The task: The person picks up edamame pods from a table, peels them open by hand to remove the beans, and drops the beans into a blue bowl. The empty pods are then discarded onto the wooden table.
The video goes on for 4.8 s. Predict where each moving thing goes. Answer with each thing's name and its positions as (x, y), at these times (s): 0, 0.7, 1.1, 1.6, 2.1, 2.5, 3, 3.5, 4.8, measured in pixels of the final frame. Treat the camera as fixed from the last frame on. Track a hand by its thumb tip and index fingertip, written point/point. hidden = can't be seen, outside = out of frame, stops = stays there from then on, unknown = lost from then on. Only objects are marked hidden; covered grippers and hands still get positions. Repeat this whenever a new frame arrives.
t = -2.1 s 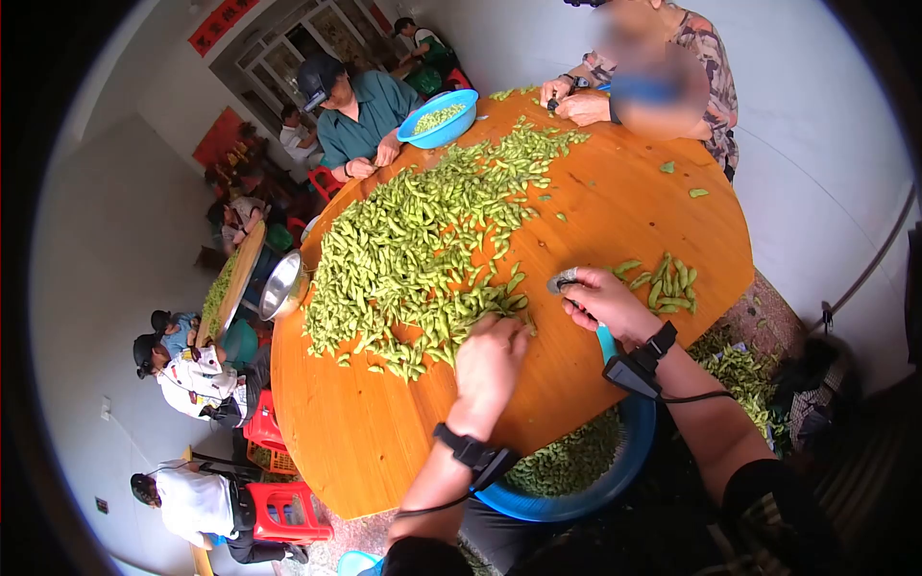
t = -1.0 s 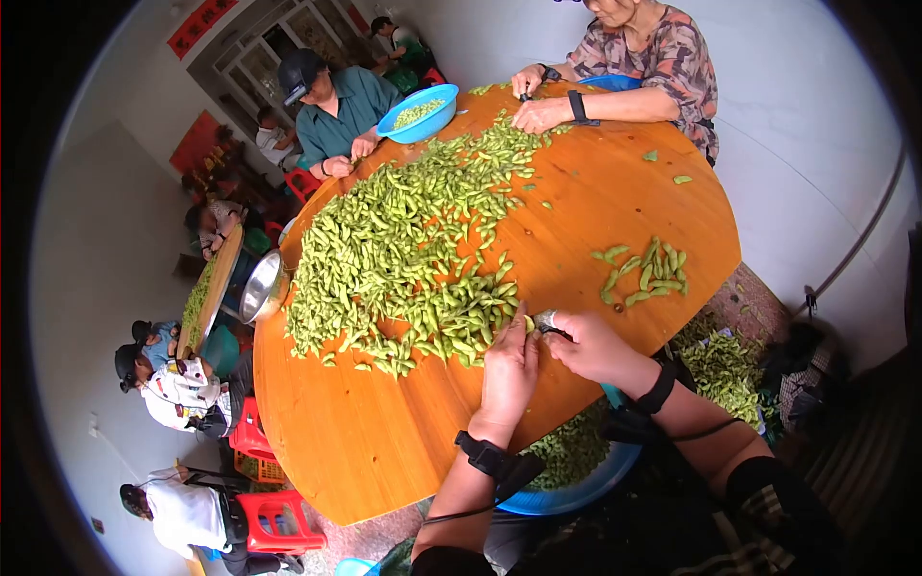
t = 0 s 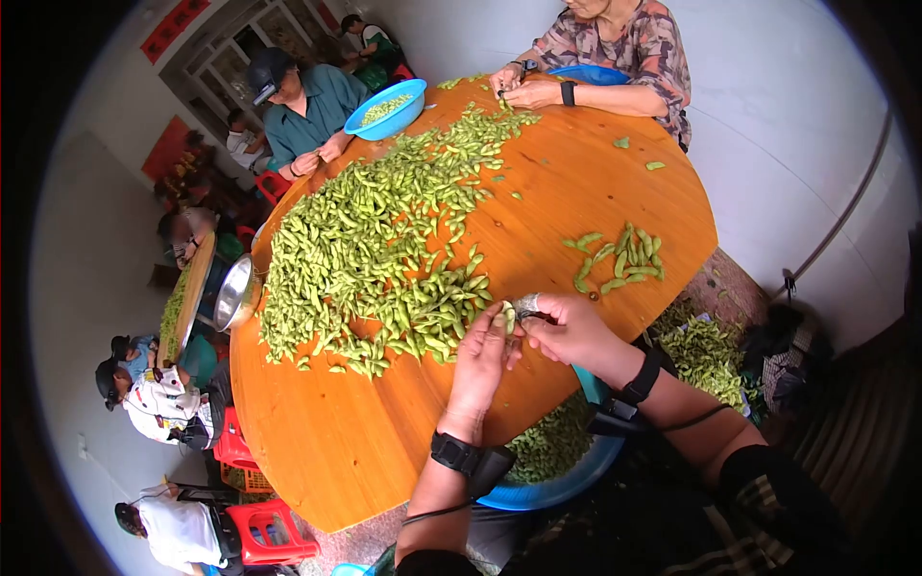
green edamame pod: (509, 317) (506, 340) (514, 330) (546, 284) (526, 290) stops
green edamame pod: hidden hidden hidden hidden (475, 344) (507, 362) (511, 356) (512, 361) (572, 282)
left hand: (502, 320)/(513, 303) (500, 338)/(511, 329) (514, 342)/(521, 332) (488, 410)/(500, 388) (478, 361)/(476, 345) (500, 356)/(501, 341) (515, 369)/(508, 341) (515, 368)/(516, 348) (470, 339)/(469, 332)
right hand: (523, 329)/(519, 335) (524, 348)/(512, 339) (532, 339)/(519, 339) (577, 295)/(570, 298) (543, 347)/(525, 336) (529, 373)/(530, 371) (528, 369)/(533, 377) (533, 367)/(523, 372) (600, 304)/(597, 297)

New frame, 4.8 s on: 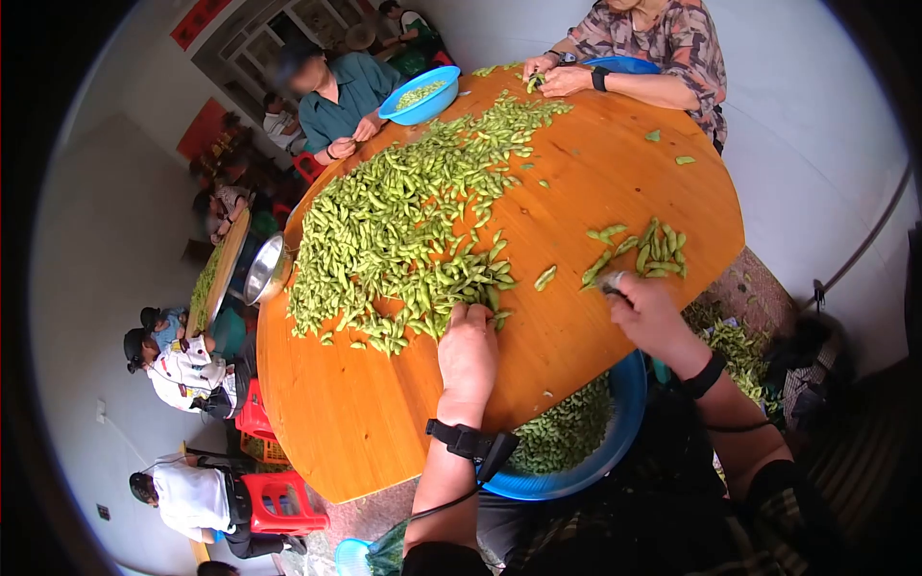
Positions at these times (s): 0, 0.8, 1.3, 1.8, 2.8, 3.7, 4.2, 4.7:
green edamame pod: hidden (528, 358) (522, 362) (519, 358) (613, 287) hidden hidden hidden
green edamame pod: hidden hidden hidden hidden hidden (502, 343) (532, 354) (528, 356)
left hand: (487, 323)/(486, 316) (533, 370)/(526, 341) (510, 367)/(520, 344) (514, 358)/(527, 340) (509, 411)/(523, 390) (498, 355)/(498, 347) (533, 367)/(527, 335) (535, 370)/(532, 339)
right hand: (617, 297)/(615, 290) (549, 366)/(548, 374) (550, 359)/(545, 370) (536, 369)/(526, 369) (623, 287)/(621, 291) (576, 347)/(556, 331) (554, 371)/(562, 383) (554, 367)/(549, 375)

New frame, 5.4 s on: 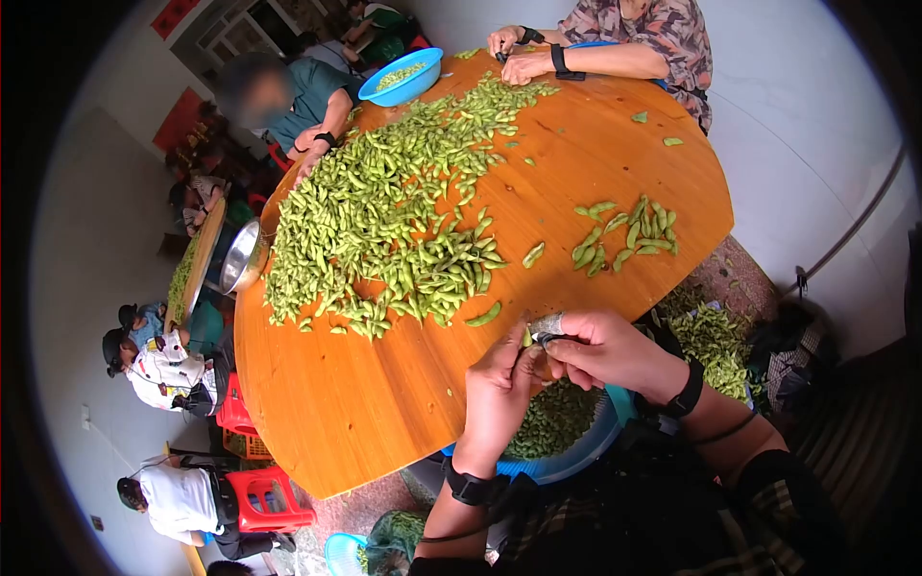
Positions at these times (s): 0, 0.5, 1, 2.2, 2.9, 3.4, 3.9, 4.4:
curved green edamame pod: (486, 315) (486, 315) (486, 315) (486, 315) (486, 315) (486, 315) (524, 288) (578, 267)
left hand: (532, 350)/(528, 316) (532, 360)/(530, 330) (533, 355)/(533, 335) (513, 343)/(512, 322) (524, 364)/(532, 354) (526, 426)/(528, 415) (515, 298)/(508, 289) (500, 262)/(508, 250)
right hand: (552, 348)/(554, 363) (548, 355)/(543, 362) (546, 358)/(533, 363) (543, 357)/(546, 348) (540, 364)/(553, 366) (613, 282)/(631, 287) (623, 277)/(641, 282) (642, 258)/(639, 267)

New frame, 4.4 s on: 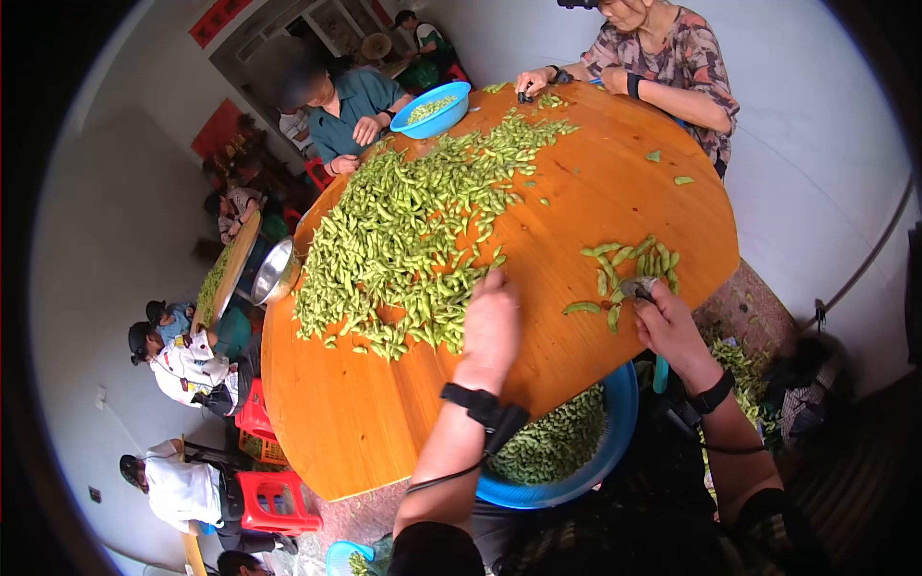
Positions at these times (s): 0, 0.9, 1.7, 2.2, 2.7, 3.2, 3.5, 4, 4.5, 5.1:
green edamame pod: hidden (517, 323) (525, 330) (529, 326) (546, 315) hidden hidden hidden hidden hidden
left hand: (507, 299)/(515, 288) (521, 328)/(522, 317) (528, 342)/(526, 321) (523, 331)/(532, 319) (513, 353)/(521, 345) (500, 315)/(492, 322) (512, 336)/(500, 336) (522, 344)/(526, 317) (516, 341)/(526, 322) (510, 336)/(519, 321)
right hand: (638, 299)/(635, 308) (546, 348)/(549, 348) (540, 342)/(536, 349) (546, 336)/(533, 337) (563, 323)/(550, 319) (602, 305)/(607, 308) (566, 331)/(551, 329) (537, 343)/(533, 356) (536, 342)/(525, 346) (528, 344)/(517, 343)

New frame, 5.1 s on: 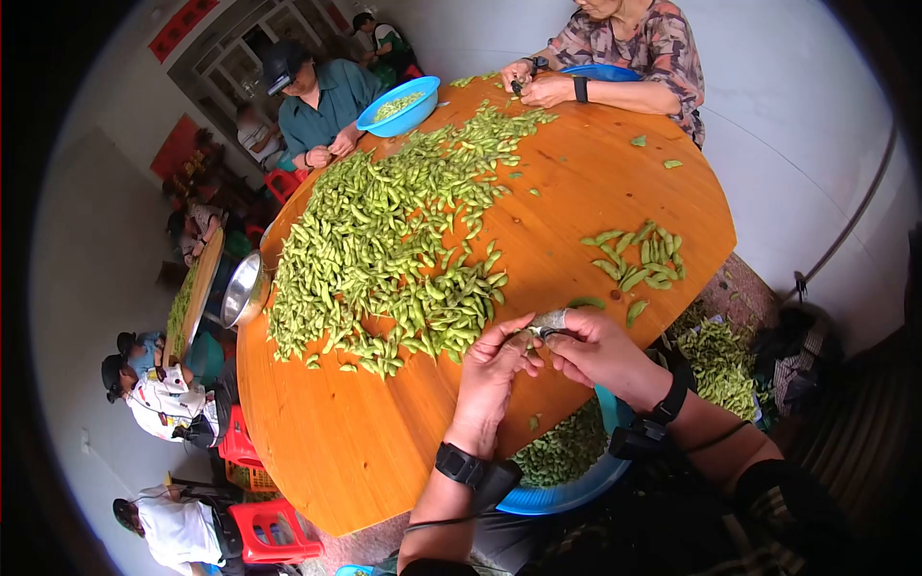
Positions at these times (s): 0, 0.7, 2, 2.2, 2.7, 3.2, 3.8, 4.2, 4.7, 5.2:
green edamame pod: (532, 340) (539, 323) (606, 293) (600, 302) hidden hidden hidden hidden hidden hidden
green edamame pod: hidden hidden hidden hidden hidden (552, 333) (544, 342) (538, 352) (591, 304) hidden
left hand: (525, 337)/(532, 319) (520, 333)/(531, 312) (527, 426)/(526, 414) (581, 439)/(582, 417) (505, 298)/(492, 303) (552, 346)/(549, 322) (548, 352)/(548, 329) (527, 348)/(541, 338) (528, 386)/(542, 379) (467, 346)/(465, 335)
right hand: (550, 343)/(537, 343) (542, 331)/(548, 342) (605, 310)/(619, 319) (602, 317)/(621, 321) (625, 305)/(617, 309) (572, 346)/(566, 354) (563, 352)/(547, 345) (560, 360)/(543, 353) (613, 318)/(604, 304) (608, 332)/(593, 318)

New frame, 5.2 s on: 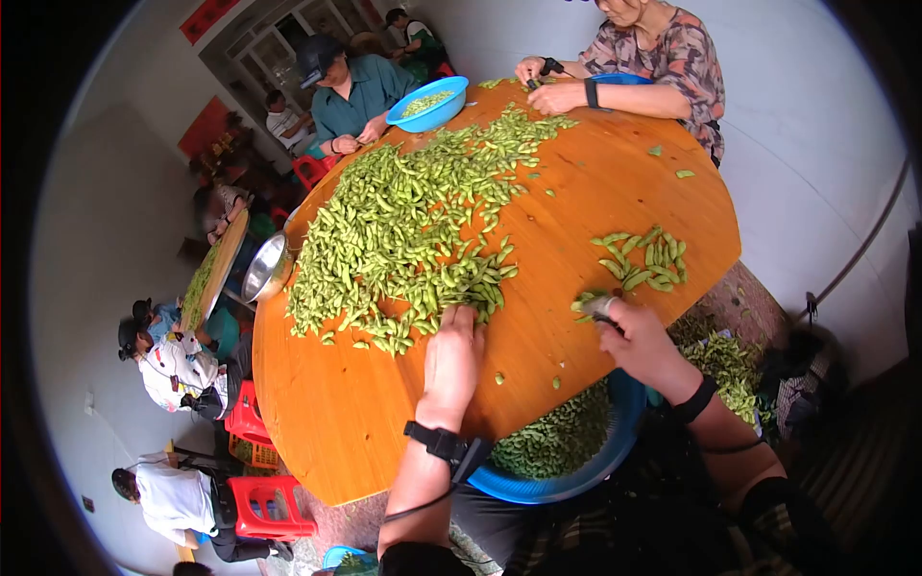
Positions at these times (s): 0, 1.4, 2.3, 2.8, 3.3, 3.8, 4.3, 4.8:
green edamame pod: hidden (525, 338) (595, 302) hidden hidden hidden hidden hidden
green edamame pod: hidden hidden hidden (492, 315) (543, 325) (535, 329) (528, 340) (600, 297)
left hand: (473, 330)/(472, 319) (516, 336)/(527, 330) (480, 389)/(479, 377) (497, 330)/(489, 320) (544, 344)/(547, 322) (536, 341)/(540, 331) (534, 344)/(535, 331) (508, 387)/(513, 372)
right hand: (604, 325)/(592, 311) (543, 350)/(533, 344) (613, 313)/(613, 317) (610, 322)/(598, 317) (563, 340)/(558, 351) (552, 344)/(545, 345) (552, 352)/(539, 344) (618, 307)/(610, 302)

